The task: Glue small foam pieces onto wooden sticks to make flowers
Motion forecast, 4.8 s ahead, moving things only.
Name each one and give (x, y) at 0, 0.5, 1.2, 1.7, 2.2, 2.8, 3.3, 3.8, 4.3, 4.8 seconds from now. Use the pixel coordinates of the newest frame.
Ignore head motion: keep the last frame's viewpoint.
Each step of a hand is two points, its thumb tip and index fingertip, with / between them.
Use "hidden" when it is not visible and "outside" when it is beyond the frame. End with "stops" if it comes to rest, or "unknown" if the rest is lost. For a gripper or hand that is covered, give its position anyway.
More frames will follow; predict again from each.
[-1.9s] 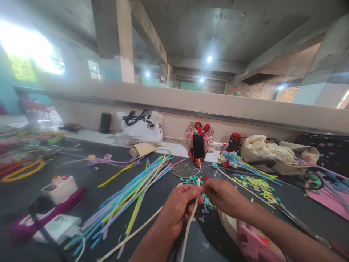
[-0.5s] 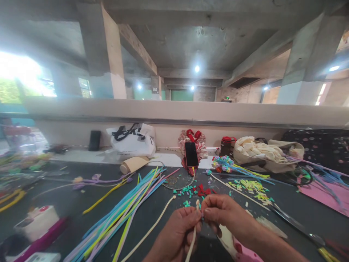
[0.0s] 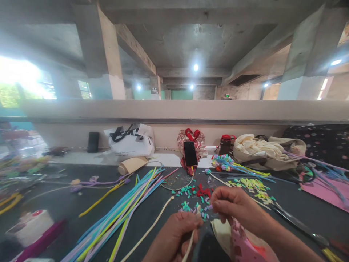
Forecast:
cream flower stem: (190, 246) (191, 251) (186, 251) (185, 252) (186, 249) (187, 246) (192, 246) (192, 246) (186, 240) (185, 244)
small lavender foam piece: (210, 207) (210, 217) (209, 219) (207, 220) (207, 222) (203, 211) (206, 212) (205, 213) (198, 204) hidden
left hand: (201, 219)/(200, 232) (205, 227)/(208, 240) stops
right hand: (212, 207)/(214, 212) (213, 213)/(214, 221) (212, 215)/(211, 223) (210, 219)/(210, 224) (210, 220)/(208, 227) (212, 211)/(212, 214) (211, 213)/(205, 219) (209, 213)/(204, 218) (217, 197)/(219, 203) (216, 199)/(223, 215)

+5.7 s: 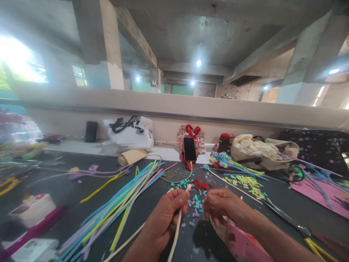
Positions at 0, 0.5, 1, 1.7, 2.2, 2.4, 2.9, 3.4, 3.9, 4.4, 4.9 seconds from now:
cream flower stem: (178, 229) (178, 231) (180, 230) (182, 229) (189, 227) (189, 227) (189, 223) (189, 225) (189, 231) (187, 233) (187, 227)
left hand: (190, 191)/(185, 207) (191, 193)/(186, 203) (192, 193)/(186, 204) (193, 194)/(190, 204) (195, 198)/(193, 208) (195, 198)/(193, 204) (192, 194)/(191, 203) (192, 194)/(189, 206) (191, 194)/(188, 205) (193, 198)/(190, 206) (192, 194)/(191, 201)
right hand: (206, 199)/(208, 210) (230, 195)/(234, 195) (229, 194)/(237, 202) (203, 189)/(201, 186) (206, 189)/(204, 190) (201, 194)/(199, 193) (194, 195)/(194, 197) (199, 190)/(197, 195) (198, 195)/(199, 200) (200, 213)/(197, 216) (200, 198)/(199, 200)

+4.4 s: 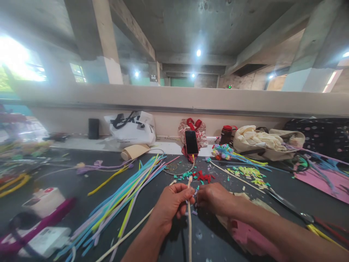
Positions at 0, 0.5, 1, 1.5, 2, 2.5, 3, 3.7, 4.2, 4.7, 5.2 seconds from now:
cream flower stem: (190, 221) (189, 215) (189, 213) (188, 211) (189, 212) (188, 210) (188, 209) (188, 209) (190, 210) (191, 210) (190, 215)
left hand: (195, 188)/(192, 196) (194, 185)/(193, 192) (192, 184)/(190, 196) (191, 185)/(189, 193) (193, 186)/(190, 195) (190, 182)/(189, 194) (189, 182)/(189, 194) (190, 181)/(190, 194) (192, 184)/(191, 194) stops
right hand: (202, 203)/(199, 205) (202, 189)/(200, 191) (196, 188)/(195, 190) (196, 186)/(197, 189) (193, 189)/(196, 195) (191, 184)/(193, 187) (191, 187)/(187, 188) (193, 181)/(196, 188) (193, 186)/(195, 190) stops

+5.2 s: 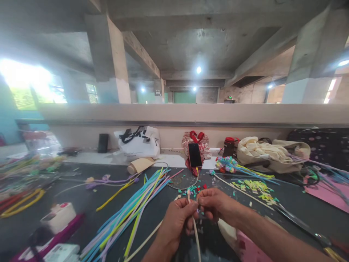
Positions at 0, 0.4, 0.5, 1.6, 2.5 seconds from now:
cream flower stem: (196, 231) (197, 240) (198, 242) (199, 242) (190, 257)
left hand: (199, 200)/(198, 212) (204, 207)/(200, 216) (206, 209)/(202, 220) (205, 207)/(203, 222) (202, 209)/(203, 213)
right hand: (198, 201)/(201, 206) (216, 202)/(220, 207) (225, 202)/(230, 210) (203, 210)/(204, 217) (223, 252)/(223, 258)

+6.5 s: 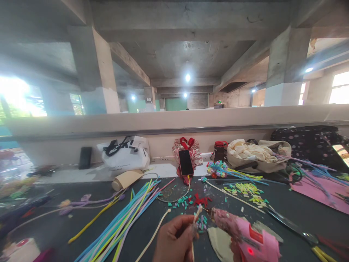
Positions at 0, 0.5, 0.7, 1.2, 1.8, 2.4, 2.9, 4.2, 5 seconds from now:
cream flower stem: (192, 246) (193, 246) (192, 247) outside outside outside (173, 260) (199, 243) (199, 242)
small lavender foam piece: hidden hidden hidden outside (193, 261) (187, 242) (185, 227) hidden (206, 232)
left hand: (200, 222)/(198, 225) (199, 224)/(199, 225) (197, 222)/(198, 223) (195, 223)/(197, 225) (192, 224)/(192, 223) (190, 220)/(187, 223) (187, 215)/(185, 220) (204, 242)/(201, 251) (199, 239)/(199, 254)

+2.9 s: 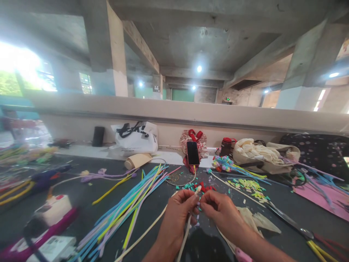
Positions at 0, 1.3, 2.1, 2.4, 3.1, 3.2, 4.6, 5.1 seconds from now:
cream flower stem: (188, 229) (208, 220) (207, 220) (207, 220) (208, 219) (208, 219) (207, 213) (206, 211)
small lavender foam piece: (199, 205) hidden (215, 212) (215, 214) (213, 214) (213, 213) (211, 205) (212, 207)
left hand: (200, 196)/(197, 200) (213, 219)/(210, 226) (208, 217)/(206, 229) (205, 217)/(206, 229) (204, 217)/(208, 228) (204, 217)/(209, 225) (205, 212)/(208, 221) (207, 209)/(205, 218)
right hand: (201, 204)/(202, 213) (220, 205)/(222, 213) (219, 210)/(221, 216) (219, 211)/(220, 218) (217, 211)/(219, 218) (217, 211)/(219, 219) (214, 207)/(214, 213) (217, 197)/(217, 207)

